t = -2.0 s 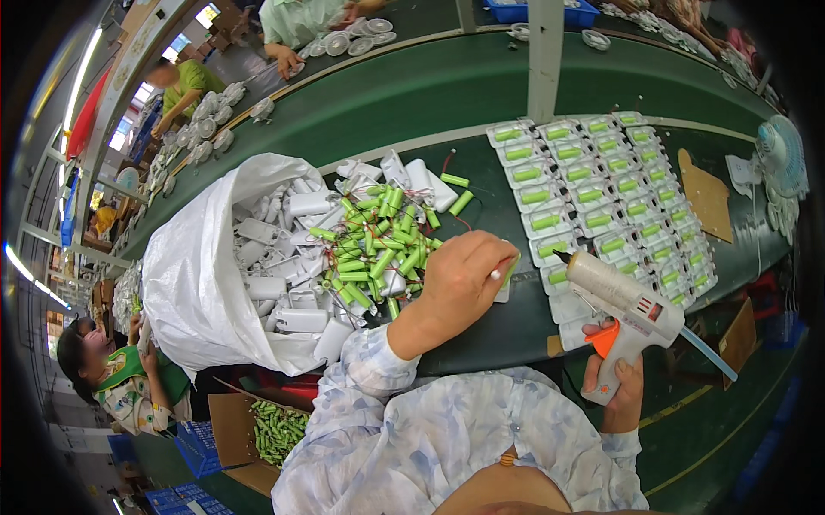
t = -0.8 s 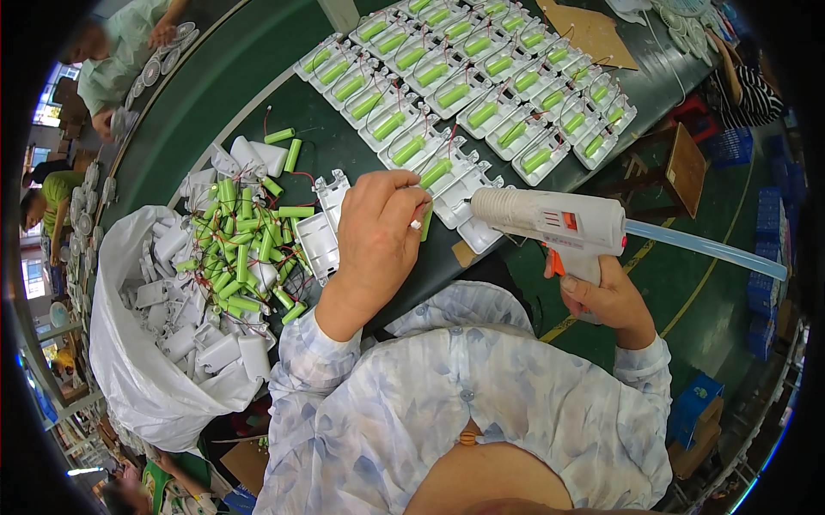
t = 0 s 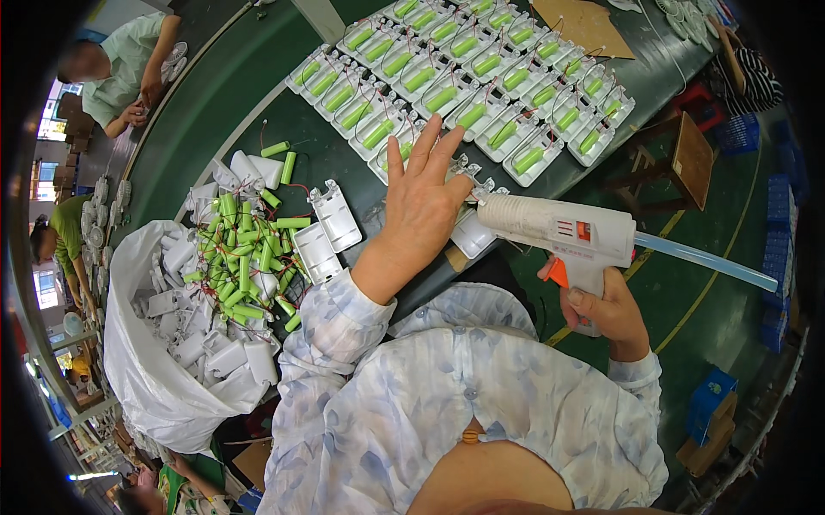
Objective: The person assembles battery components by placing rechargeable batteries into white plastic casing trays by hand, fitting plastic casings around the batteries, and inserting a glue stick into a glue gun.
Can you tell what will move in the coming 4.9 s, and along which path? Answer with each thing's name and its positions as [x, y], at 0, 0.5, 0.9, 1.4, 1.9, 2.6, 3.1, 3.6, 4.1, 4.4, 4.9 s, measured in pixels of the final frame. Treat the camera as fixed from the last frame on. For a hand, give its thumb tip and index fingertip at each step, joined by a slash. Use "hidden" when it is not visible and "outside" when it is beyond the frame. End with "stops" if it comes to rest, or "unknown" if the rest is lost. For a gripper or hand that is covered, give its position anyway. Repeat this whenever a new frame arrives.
white hot glue gun: [570, 236] [563, 220] [568, 229] [568, 221] [567, 218] [577, 221] [583, 235] [571, 261] [582, 256] [585, 258] [586, 251]
green battery with wire lead: [436, 210] [449, 199] stops
green battery with wire lead: [275, 148] [275, 148] [275, 148] [286, 141] [298, 133] hidden hidden hidden [468, 225] [472, 225] [478, 225]
left hand: [458, 192]/[457, 191] [386, 201]/[386, 172] [300, 192]/[292, 179] [301, 139]/[282, 144] [282, 135]/[281, 140] [408, 260]/[404, 244] [379, 245]/[384, 239] [382, 242]/[385, 235] [462, 212]/[467, 205] [479, 210]/[486, 205] [459, 253]/[462, 237]
right hand: [573, 294]/[555, 259] [564, 280]/[546, 247] [572, 284]/[558, 256] [574, 281]/[553, 242] [574, 280]/[552, 242] [582, 284]/[564, 243] [582, 298]/[567, 272] [574, 319]/[563, 293] [579, 317]/[566, 288] [583, 318]/[570, 278] [578, 311]/[566, 281]

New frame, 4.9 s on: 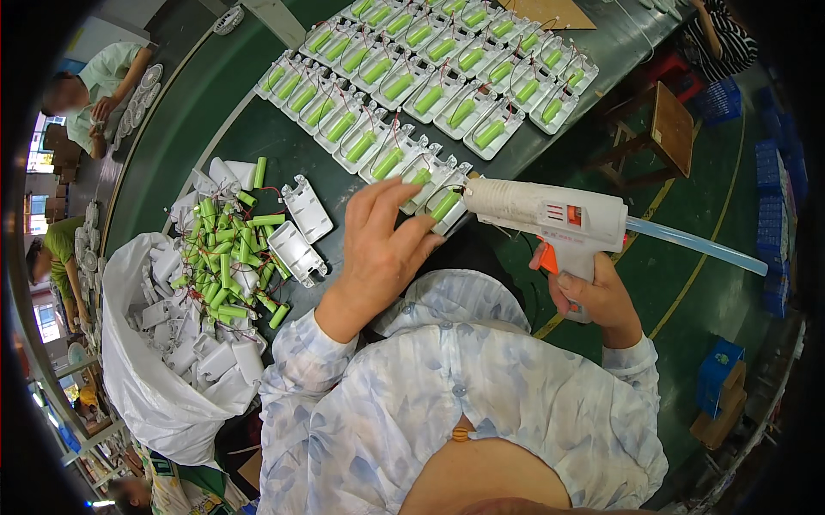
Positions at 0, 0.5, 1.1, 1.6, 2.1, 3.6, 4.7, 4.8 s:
white hot glue gun: [559, 219] [558, 221] [574, 201] [572, 174] [535, 150] [423, 136] [459, 137] [459, 138]
green battery with wire lead: [445, 205] [440, 185] stops
white plastic casing tray: [307, 210] [307, 210] [307, 210] [307, 210] [307, 210] [328, 184] [331, 196] [331, 198]
white plastic casing tray: [298, 252] [298, 252] [298, 252] [298, 252] [298, 252] hidden [351, 228] [352, 230]
left hand: [428, 234]/[427, 216] [433, 238]/[423, 224] [440, 230]/[430, 218] [444, 224]/[433, 205] [345, 122]/[309, 123] [353, 216]/[338, 214] [346, 231]/[336, 218] [344, 234]/[335, 221]
right hand: [558, 281]/[543, 253] [562, 282]/[545, 258] [588, 264]/[555, 227] [578, 252]/[542, 201] [544, 233]/[507, 178] [454, 217]/[414, 173] [477, 216]/[437, 171] [477, 216]/[437, 172]

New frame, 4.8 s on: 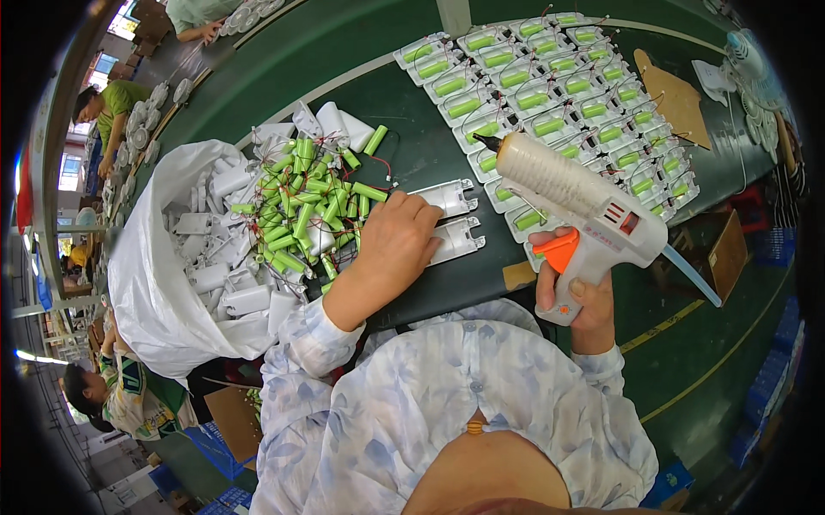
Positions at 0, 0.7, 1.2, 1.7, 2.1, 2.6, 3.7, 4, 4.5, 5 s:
white hot glue gun: [588, 210] [581, 209] [560, 235] [541, 241] [554, 242] [556, 243] [556, 241] [568, 256] [571, 271] [576, 269]
green battery with wire lead: [375, 140] [394, 149] [409, 155] [426, 187] [442, 216] [443, 204] [442, 216] stops
green battery with wire lead: hidden hidden hidden hidden hidden hidden [280, 169] [385, 269] hidden hidden
left hand: [435, 236]/[435, 221] [381, 136]/[382, 133] [407, 158]/[404, 142] [416, 158]/[416, 159] [449, 195]/[450, 190] [449, 202]/[450, 190] [290, 175]/[275, 163] [389, 275]/[379, 266] [401, 283]/[408, 275] [467, 232]/[467, 228]
right hand: [575, 285]/[553, 227] [571, 281]/[551, 226] [559, 296]/[548, 258] [539, 301]/[534, 266] [551, 302]/[542, 264] [549, 304]/[537, 278] [552, 299]/[536, 272] [568, 317]/[555, 281] [564, 331]/[557, 307] [575, 330]/[563, 303]

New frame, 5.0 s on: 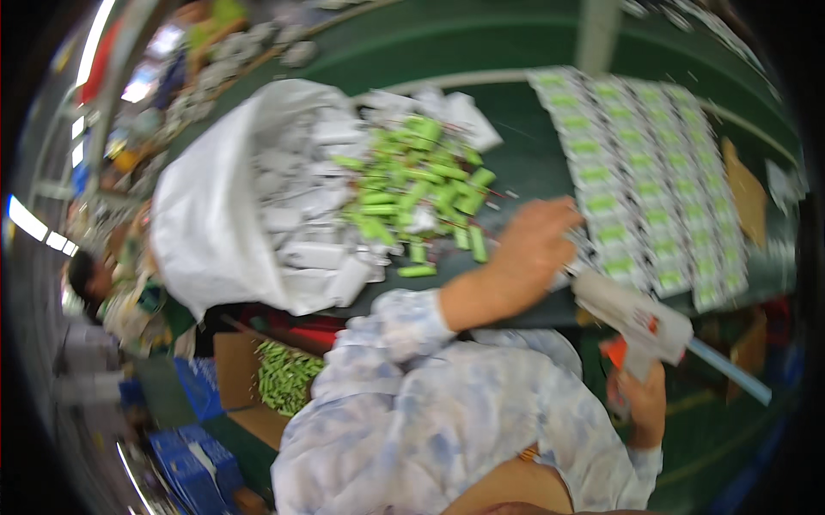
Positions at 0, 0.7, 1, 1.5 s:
left hand: [558, 259]/[560, 255] [555, 254]/[563, 253] [554, 260]/[567, 258] [460, 251]/[480, 241]

